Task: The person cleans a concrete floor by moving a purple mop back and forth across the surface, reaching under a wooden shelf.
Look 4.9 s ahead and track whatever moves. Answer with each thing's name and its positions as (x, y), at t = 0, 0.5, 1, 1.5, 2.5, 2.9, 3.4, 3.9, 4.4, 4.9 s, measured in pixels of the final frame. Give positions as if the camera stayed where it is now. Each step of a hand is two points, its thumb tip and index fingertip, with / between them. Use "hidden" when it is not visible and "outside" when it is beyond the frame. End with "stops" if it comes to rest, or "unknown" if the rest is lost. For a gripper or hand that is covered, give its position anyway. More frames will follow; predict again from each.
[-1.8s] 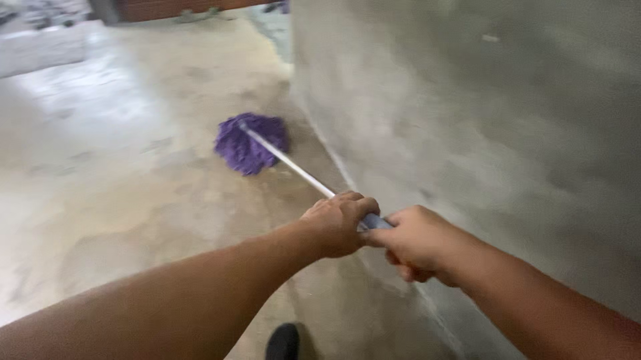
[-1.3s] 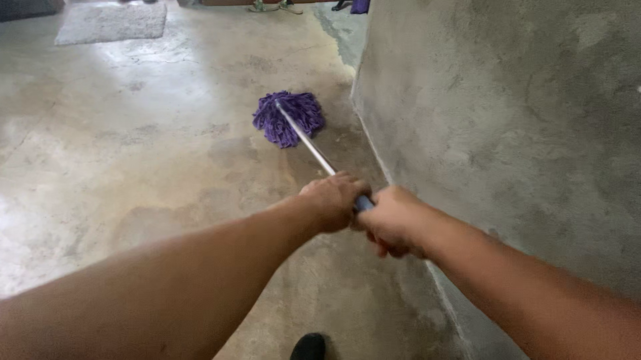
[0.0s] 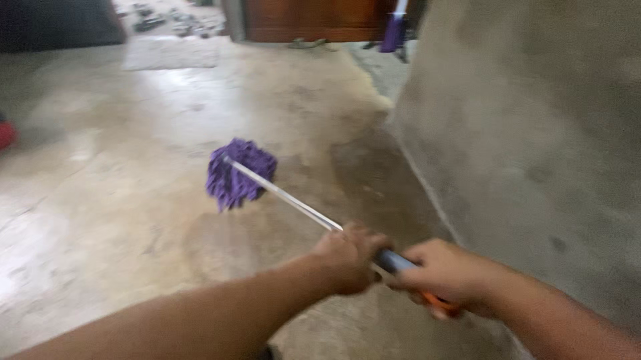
purple mop with metal handle: (285, 197) (256, 152) (397, 246) (500, 334) (302, 224) (324, 352) (257, 359) (129, 183) (110, 257) hidden
left hand: (379, 280)/(383, 251) (316, 217)/(319, 200) (542, 340)/(520, 316) outside (351, 306)/(340, 293) outside outside (188, 272)/(193, 266) outside unknown
right hand: (392, 284)/(403, 292) (310, 214)/(315, 224) outside/(603, 352) outside (407, 350)/(405, 358) outside unknown

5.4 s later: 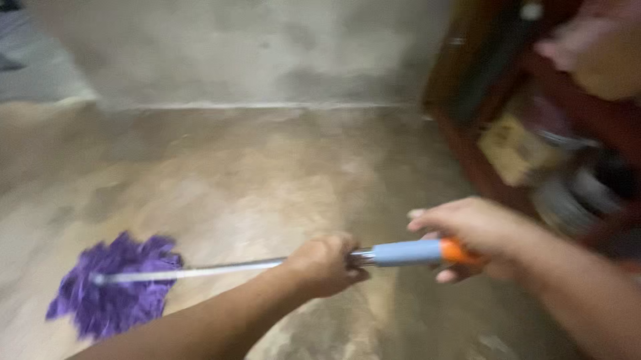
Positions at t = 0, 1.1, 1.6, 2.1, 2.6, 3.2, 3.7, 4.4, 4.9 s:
purple mop with metal handle: (215, 270) (193, 291) (242, 282) (25, 295) outside outside outside outside outside
left hand: (364, 278)/(352, 265) (379, 282)/(351, 271) (417, 262)/(403, 244) (169, 279)/(158, 259) (133, 311)/(124, 293) outside (140, 359)/(141, 336) (17, 358)/(12, 344) outside/(241, 358)
right hand: (413, 213)/(415, 232) (420, 228)/(423, 233) (480, 166)/(485, 190) (174, 230)/(193, 244) (139, 294)/(162, 304) outside outside outside outside/(312, 359)

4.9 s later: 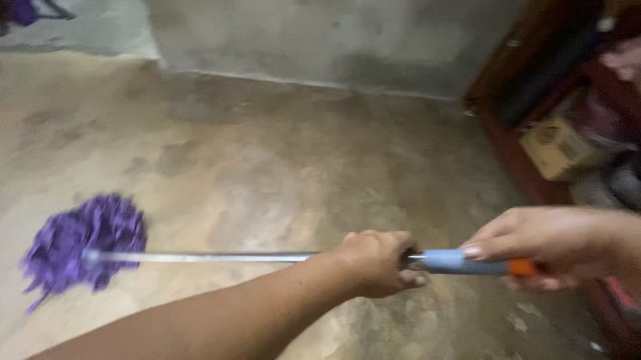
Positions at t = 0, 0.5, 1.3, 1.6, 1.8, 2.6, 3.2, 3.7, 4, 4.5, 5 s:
purple mop with metal handle: (230, 258) (163, 235) outside (109, 252) (197, 251) outside outside (187, 222) (224, 219) (34, 203) (16, 177)
left hand: (426, 284)/(412, 257) (317, 237)/(318, 215) (128, 264)/(120, 253) (265, 268)/(262, 244) (366, 252)/(359, 233) (128, 261)/(125, 239) (110, 286)/(104, 265) (288, 218)/(289, 208) (323, 235)/(322, 224) (145, 221)/(132, 191) (129, 207)/(105, 170)
right hand: (469, 255)/(471, 262) (352, 200)/(364, 208) (103, 266)/(130, 265) (292, 248)/(302, 244) (420, 224)/(423, 221) (127, 241)/(155, 244) (106, 271)/(135, 267) (378, 196)/(386, 199) (424, 229)/(432, 237) (151, 200)/(165, 215) (114, 172)/(126, 185)

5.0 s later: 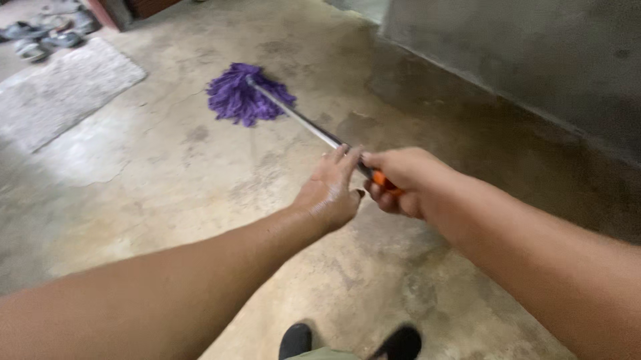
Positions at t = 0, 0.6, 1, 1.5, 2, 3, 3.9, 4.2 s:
purple mop with metal handle: (298, 118) (408, 162) (333, 91) (245, 36) (282, 47) (341, 76) (305, 75) (397, 113)
left hand: (358, 195)/(359, 147) (607, 252)/(601, 226) (428, 165)/(422, 144) (292, 95)/(289, 87) (364, 103)/(359, 82) (442, 141)/(432, 130) (370, 131)/(366, 109) (521, 178)/(500, 157)
right hand: (367, 154)/(371, 174) outside/(639, 248) (431, 141)/(438, 164) (296, 82)/(314, 73) (354, 62)/(381, 76) (451, 98)/(449, 129) (406, 111)/(406, 123) (607, 179)/(604, 204)

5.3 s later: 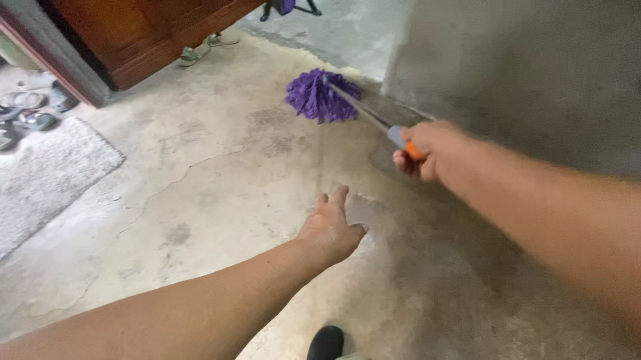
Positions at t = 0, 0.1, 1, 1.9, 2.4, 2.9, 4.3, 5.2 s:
purple mop with metal handle: (359, 105) (359, 103) (559, 335) (401, 164) (512, 267) outside (618, 241) outside
left hand: (364, 228)/(342, 185) (362, 231)/(345, 191) outside (437, 245)/(446, 221) outside outside outside outside
right hand: (405, 130)/(406, 145) (407, 127)/(409, 146) outside (465, 246)/(455, 252) outside unknown

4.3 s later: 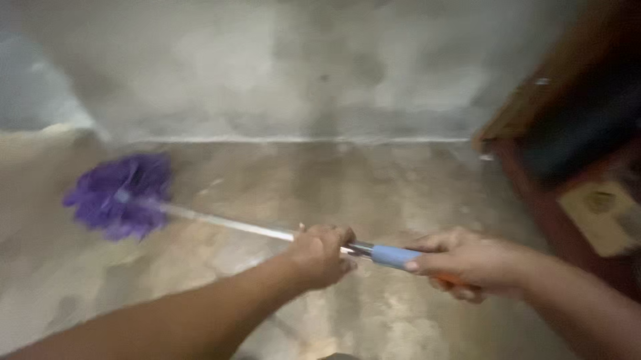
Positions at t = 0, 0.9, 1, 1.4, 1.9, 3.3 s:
purple mop with metal handle: (230, 224) (268, 175) (236, 164) (189, 155) (289, 176) (175, 201)
left hand: (357, 262)/(350, 247) (346, 182)/(341, 177) (307, 176)/(301, 166) (254, 173)/(244, 165) (387, 180)/(374, 178) (247, 211)/(234, 205)
right hand: (406, 265)/(406, 258) (389, 163)/(393, 175) (341, 157)/(345, 168) (270, 164)/(276, 159) (430, 158)/(426, 157) (272, 201)/(270, 194)

